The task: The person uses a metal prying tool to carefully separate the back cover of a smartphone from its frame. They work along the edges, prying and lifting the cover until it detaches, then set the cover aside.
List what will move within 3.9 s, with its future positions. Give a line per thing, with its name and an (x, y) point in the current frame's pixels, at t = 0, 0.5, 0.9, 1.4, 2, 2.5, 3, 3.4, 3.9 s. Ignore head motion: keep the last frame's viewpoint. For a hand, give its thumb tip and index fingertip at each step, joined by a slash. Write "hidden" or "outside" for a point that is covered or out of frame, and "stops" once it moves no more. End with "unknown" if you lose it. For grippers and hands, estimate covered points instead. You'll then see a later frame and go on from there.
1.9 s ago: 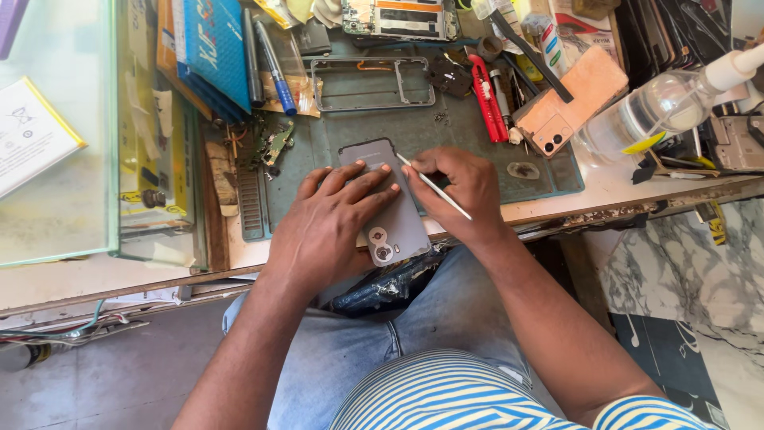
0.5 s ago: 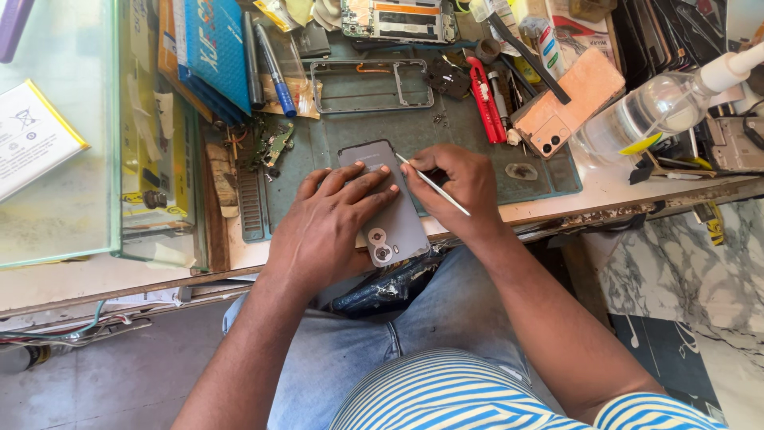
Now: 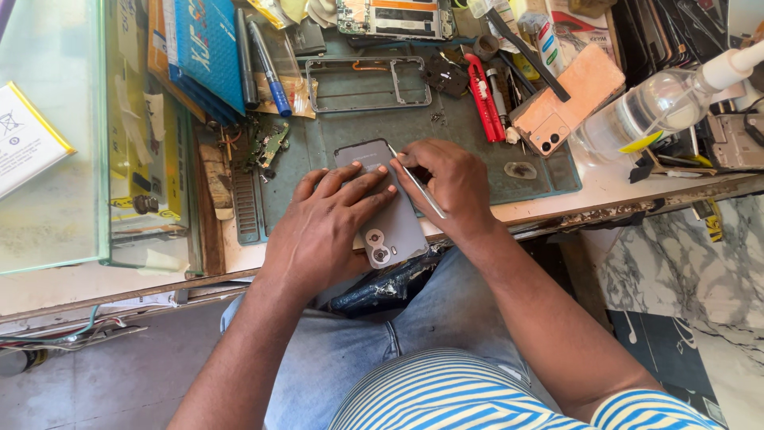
grey smartphone back cover: (381, 203) (381, 206) (382, 207) (383, 209) (384, 235) (391, 226) stops
metal tweezers (prying tool): (417, 182) (452, 156) (414, 160) (464, 151) (461, 186) (449, 194) (438, 195) (432, 197) (436, 192)
left hand: (369, 254)/(390, 187) (368, 256)/(391, 191) (369, 254)/(392, 190) (371, 260)/(390, 193) (359, 263)/(394, 202) (369, 254)/(395, 188) stops
right hand: (395, 164)/(407, 160) (419, 141)/(418, 134) (393, 155)/(401, 149) (432, 130)/(443, 128) (420, 185)/(425, 175) (417, 185)/(421, 173) (409, 185)/(414, 174) stops

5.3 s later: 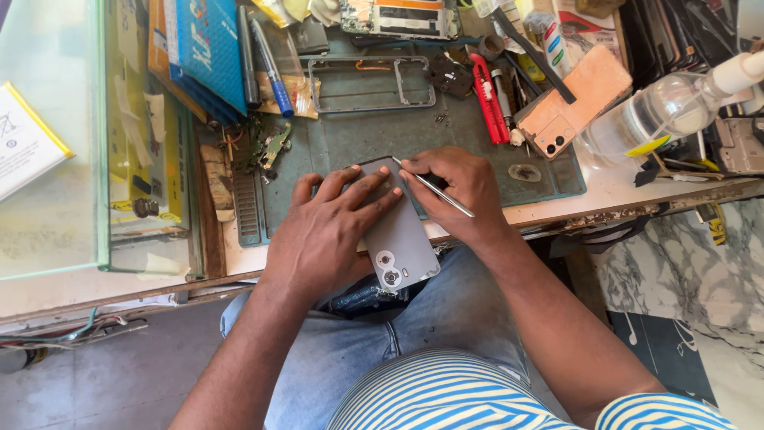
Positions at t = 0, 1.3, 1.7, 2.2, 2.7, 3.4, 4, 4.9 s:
grey smartphone back cover: (393, 223) (393, 222) (393, 223) (394, 223) (394, 222) (393, 222) (394, 231) (383, 237)
metal tweezers (prying tool): (433, 188) (435, 189) (430, 184) (434, 185) (437, 187) (437, 188) (421, 164) (493, 170)
left hand: (374, 261)/(396, 189) (374, 259)/(399, 187) (374, 260)/(396, 188) (375, 259)/(398, 189) (372, 259)/(398, 189) (372, 255)/(399, 186) (372, 249)/(395, 193) (367, 240)/(399, 203)
right hand: (409, 176)/(409, 165) (407, 177)/(409, 168) (408, 174)/(406, 163) (407, 174)/(411, 162) (410, 175)/(410, 164) (407, 177)/(411, 167) (397, 164)/(400, 150) (460, 148)/(473, 153)

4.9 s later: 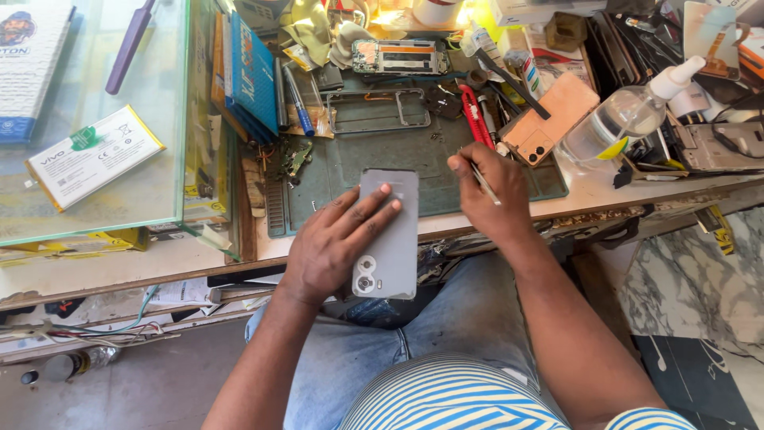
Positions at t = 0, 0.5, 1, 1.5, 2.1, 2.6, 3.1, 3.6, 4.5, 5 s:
grey smartphone back cover: (387, 234) (368, 202) (371, 202) (371, 202) (364, 202) (358, 195) (354, 199) stops
metal tweezers (prying tool): (480, 177) (471, 193) (497, 288) (536, 230) (476, 189) (461, 203) (453, 217) (448, 221) (444, 211) (455, 179)
left hand: (373, 236)/(398, 201) (324, 193)/(374, 166) (438, 291)/(424, 294) (438, 340)/(394, 341) (354, 233)/(364, 182) (379, 214)/(386, 190) (421, 244)/(394, 189) (410, 254)/(401, 194) (403, 253)/(398, 192) (407, 249)/(397, 190)
right hand: (450, 158)/(462, 164) (447, 185)/(446, 177) (475, 300)/(462, 292) (510, 228)/(507, 216) (454, 191)/(455, 174) (438, 201)/(443, 191) (432, 209)/(441, 205) (429, 213)/(435, 207) (421, 206)/(431, 200) (435, 189)/(435, 178)

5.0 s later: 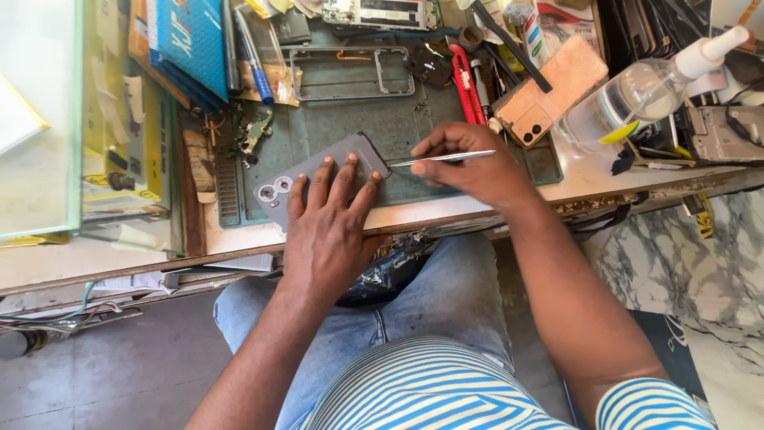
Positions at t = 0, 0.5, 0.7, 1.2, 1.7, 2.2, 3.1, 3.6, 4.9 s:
metal tweezers (prying tool): (442, 159) (435, 146) (431, 146) (436, 153) (436, 154) (434, 155) (434, 154) (437, 154) (442, 176)
right hand: (419, 170)/(419, 158) (431, 160)/(435, 147) (422, 157)/(426, 149) (420, 169)/(423, 151) (417, 169)/(420, 156) (416, 168)/(418, 157) (416, 171)/(414, 155) (411, 168)/(408, 156) (420, 180)/(408, 168)

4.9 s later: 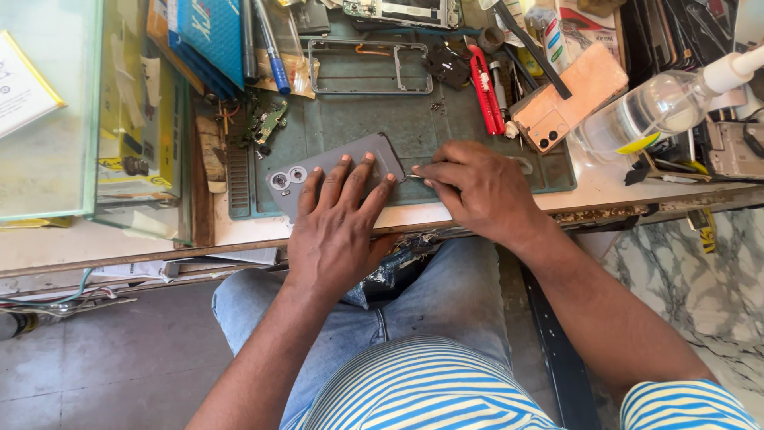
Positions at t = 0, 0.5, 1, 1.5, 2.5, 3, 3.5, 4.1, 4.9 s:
metal tweezers (prying tool): (452, 180) (447, 182) (451, 184) (450, 186) (450, 178) (454, 167) (460, 160) (455, 216) (477, 255)
left hand: (397, 238)/(389, 174) (395, 240)/(389, 176) (397, 237)/(391, 174) (398, 238)/(392, 174) (396, 239)/(389, 176) (396, 236)/(389, 173) (397, 237)/(388, 174) (404, 219)/(396, 219) (426, 268)/(414, 263)
right hand: (430, 183)/(419, 171) (425, 184)/(416, 172) (427, 185)/(421, 173) (422, 185)/(424, 180) (419, 179)/(417, 170) (425, 173)/(426, 158) (429, 167)/(430, 155) (430, 223)/(428, 208) (449, 262)/(451, 245)

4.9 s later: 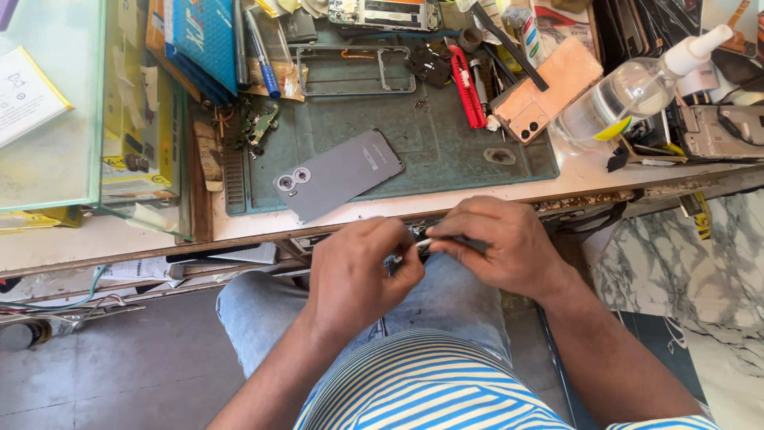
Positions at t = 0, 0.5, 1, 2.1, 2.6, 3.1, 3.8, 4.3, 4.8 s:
metal tweezers (prying tool): (462, 240) (480, 238) (462, 166) (442, 150) (441, 148) (440, 148) (438, 146) (448, 166) (453, 183)
left hand: (413, 254)/(402, 249) (361, 266)/(347, 263) (395, 219)/(382, 202) (391, 198)/(377, 177) (391, 198)/(376, 178) (391, 198)/(376, 178) (389, 188)/(354, 136) (391, 200)/(365, 130) (393, 211)/(370, 141)
right hand: (436, 248)/(436, 231) (461, 245)/(470, 229) (444, 176)/(436, 162) (432, 162)/(421, 151) (429, 162)/(418, 152) (430, 155)/(417, 150) (422, 159)/(416, 147) (422, 176)/(419, 162) (427, 184)/(424, 173)

